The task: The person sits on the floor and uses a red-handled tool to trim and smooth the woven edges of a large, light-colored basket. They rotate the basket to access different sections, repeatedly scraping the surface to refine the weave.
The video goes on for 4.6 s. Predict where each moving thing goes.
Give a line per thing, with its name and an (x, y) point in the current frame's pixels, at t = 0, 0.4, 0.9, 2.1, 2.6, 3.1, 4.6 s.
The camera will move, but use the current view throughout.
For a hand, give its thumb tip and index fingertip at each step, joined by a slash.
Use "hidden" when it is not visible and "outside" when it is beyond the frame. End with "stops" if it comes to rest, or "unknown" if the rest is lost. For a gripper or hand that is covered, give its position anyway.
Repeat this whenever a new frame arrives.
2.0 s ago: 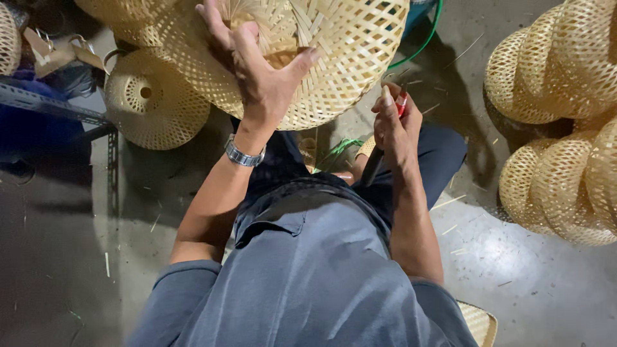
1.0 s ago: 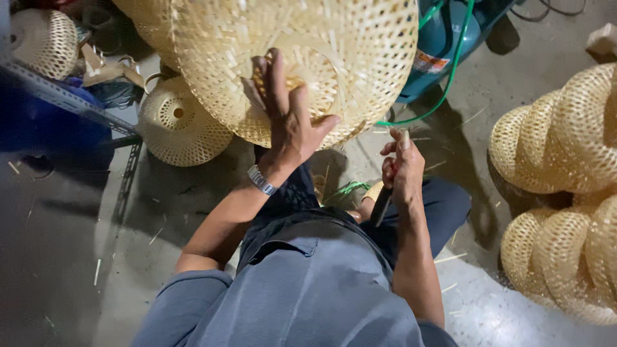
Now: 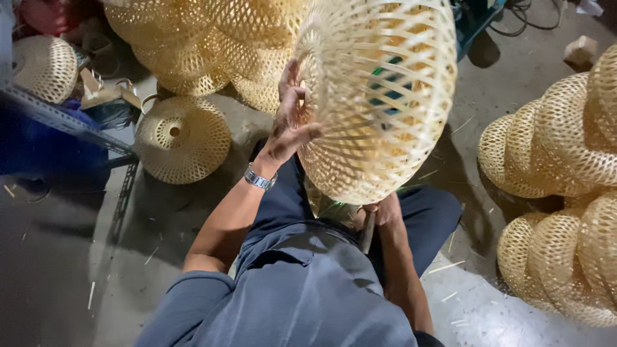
large woven bamboo basket: (376, 96) (378, 107) (363, 87) (340, 109) (338, 113) (332, 121) (328, 125)
trimming knife with red band: (370, 220) (359, 236) (387, 191) (403, 165) (377, 132) hidden (352, 151)
left hand: (318, 125)/(317, 89) (303, 121)/(328, 88) (297, 120)/(287, 75) (278, 158)/(265, 118) (282, 167)/(264, 117) (290, 166)/(270, 123) (310, 181)/(263, 129)
right hand: (374, 175)/(365, 174) (372, 158)/(355, 155) (408, 159)/(390, 158) (399, 157)/(408, 135) (363, 128)/(391, 92) (365, 129)/(372, 104) (340, 154)/(368, 113)

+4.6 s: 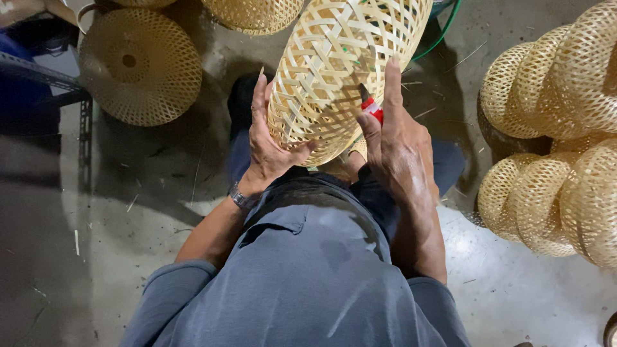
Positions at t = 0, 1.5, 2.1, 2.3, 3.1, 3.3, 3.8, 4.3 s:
large woven bamboo basket: (342, 72) (368, 84) (369, 91) (370, 93) (373, 95) (359, 88) (369, 90) (302, 63)
trimming knife with red band: (374, 111) (410, 112) (532, 122) (520, 141) (477, 137) (471, 136) (393, 120) (359, 118)
left hand: (318, 144)/(258, 77) (330, 163)/(291, 96) (329, 170)/(294, 100) (330, 172)/(295, 102) (327, 171)/(292, 102) (318, 165)/(276, 94) (318, 187)/(295, 107) (276, 87)/outside
right hand: (358, 114)/(400, 59) (392, 120)/(391, 67) (397, 116)/(371, 101) (395, 124)/(368, 103) (518, 62)/(553, 11) (495, 82)/(471, 92) (396, 108)/(381, 99) (350, 88)/(346, 87)

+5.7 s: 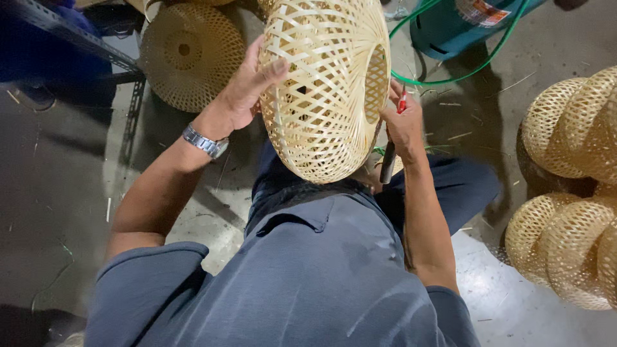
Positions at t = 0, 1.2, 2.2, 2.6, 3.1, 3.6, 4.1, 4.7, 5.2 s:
large woven bamboo basket: (326, 85) (369, 80) (369, 86) (383, 87) (380, 90) (377, 91) (375, 91) (373, 99) (370, 99)
trimming knife with red band: (396, 127) (398, 129) (503, 111) (460, 206) (411, 148) (391, 132) (383, 126) (468, 175) (387, 129)
left hand: (278, 75)/(273, 37) (317, 126)/(301, 72) (293, 115)/(303, 74) (287, 100)/(307, 66) (299, 108)/(309, 60) (305, 105)/(307, 56) (308, 106)/(311, 55) (308, 99)/(318, 60) (314, 95)/(320, 57)
right hand: (377, 106)/(385, 78) (393, 134)/(419, 87) (493, 109)/(513, 89) (491, 140)/(487, 138) (396, 148)/(423, 108) (376, 145)/(401, 84) (373, 143)/(378, 87) (381, 132)/(374, 95) (386, 136)/(386, 86)

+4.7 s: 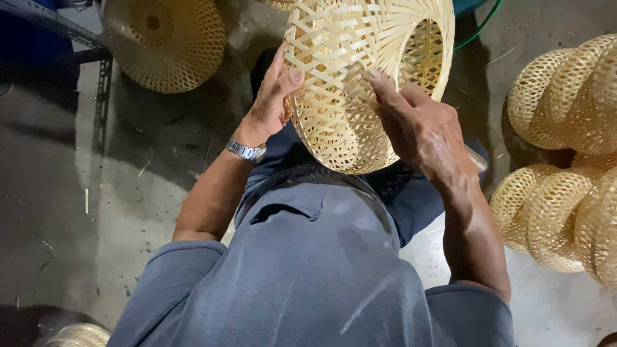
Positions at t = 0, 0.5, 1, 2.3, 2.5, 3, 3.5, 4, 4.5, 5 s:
large woven bamboo basket: (366, 75) (363, 76) (357, 75) (351, 69) (351, 67) (353, 67) (359, 75) (366, 75) (358, 67) (361, 61)
trimming knife with red band: (468, 156) (382, 108) (371, 104) (363, 106) (358, 98) (376, 104) (374, 118) (331, 153) (473, 123) (380, 130)
left hand: (297, 76)/(307, 33) (304, 71)/(308, 29) (305, 62)/(306, 25) (312, 55)/(301, 21) (316, 57)/(299, 20) (320, 57)/(306, 25) (326, 63)/(314, 32) (330, 61)/(322, 33) (322, 59)/(297, 17) (337, 62)/(296, 14)
right hand: (375, 111)/(370, 70) (381, 116)/(383, 61) (363, 120)/(372, 59) (359, 119)/(373, 61) (356, 116)/(369, 57) (362, 113)/(346, 71) (357, 130)/(337, 99) (311, 160)/(312, 134) (465, 113)/(502, 91) (367, 128)/(409, 85)

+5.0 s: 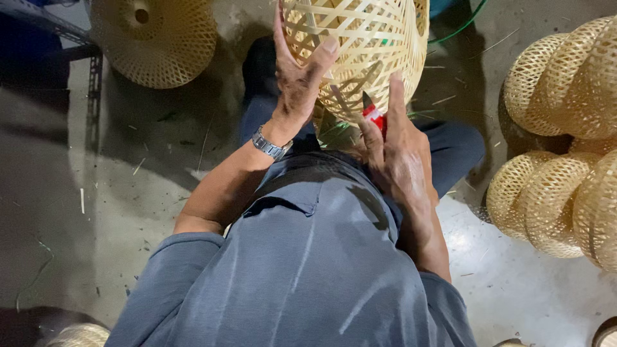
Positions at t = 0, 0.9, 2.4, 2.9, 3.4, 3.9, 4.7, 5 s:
large woven bamboo basket: (355, 50) (352, 48) (370, 48) (363, 49) (361, 47) (354, 47) stops
trimming knife with red band: (375, 120) (421, 172) (390, 116) (392, 112) (391, 107) (404, 102) (456, 170) (380, 100)
left hand: (330, 52)/(286, 4) (322, 55)/(280, 11) (321, 44)/(301, 2) (329, 49)/outside (335, 56)/(286, 2) (332, 48)/(284, 2) (327, 37)/outside (332, 38)/outside
right hand: (362, 119)/(403, 73) (356, 115)/(355, 79) (376, 116)/(422, 70) (378, 115)/(424, 65) (377, 113)/(415, 59) (396, 103)/(382, 62) (377, 101)/(393, 51) (367, 109)/(401, 57)

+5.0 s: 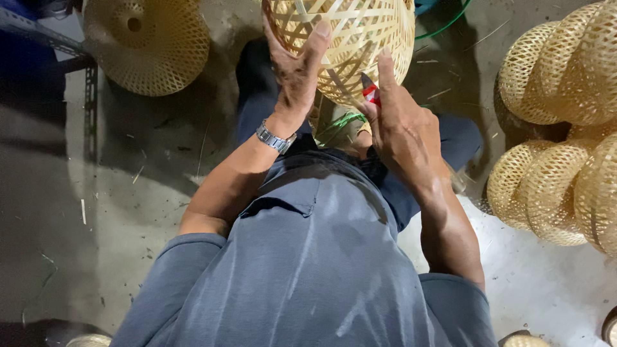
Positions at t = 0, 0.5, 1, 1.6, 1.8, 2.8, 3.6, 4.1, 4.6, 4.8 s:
large woven bamboo basket: (342, 43) (346, 41) (376, 54) (418, 48) (420, 48) (417, 24) (419, 31) (413, 24) (411, 26) (411, 21)
trimming knife with red band: (373, 96) (387, 101) (351, 117) (457, 136) (448, 137) (469, 112) (445, 105) (442, 102) (484, 201) (462, 189)
left hand: (323, 37)/outside (326, 45)/(283, 9) (323, 53)/(287, 21) (331, 67)/outside (308, 56)/outside outside outside outside outside outside
right hand: (361, 106)/(392, 53) (370, 113)/(368, 66) (345, 121)/(348, 126) (502, 113)/(467, 101) (497, 98)/(467, 93) (457, 114)/(489, 88) (424, 108)/(494, 68) (422, 109)/(489, 59) (420, 106)/(445, 62) (402, 112)/(419, 76)

